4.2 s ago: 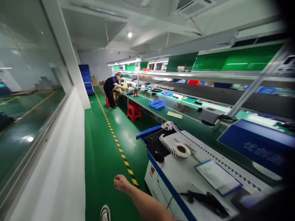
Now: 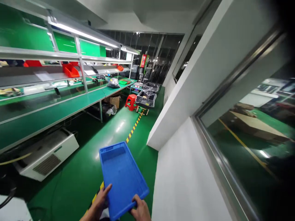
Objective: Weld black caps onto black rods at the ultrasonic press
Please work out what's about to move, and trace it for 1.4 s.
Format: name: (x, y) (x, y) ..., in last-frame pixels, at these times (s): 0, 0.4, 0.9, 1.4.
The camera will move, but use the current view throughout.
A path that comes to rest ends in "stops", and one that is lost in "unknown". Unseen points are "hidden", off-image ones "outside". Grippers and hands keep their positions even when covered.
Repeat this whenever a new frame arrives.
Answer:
blue plastic tray: (122, 178) (137, 126) (128, 98) (138, 90)

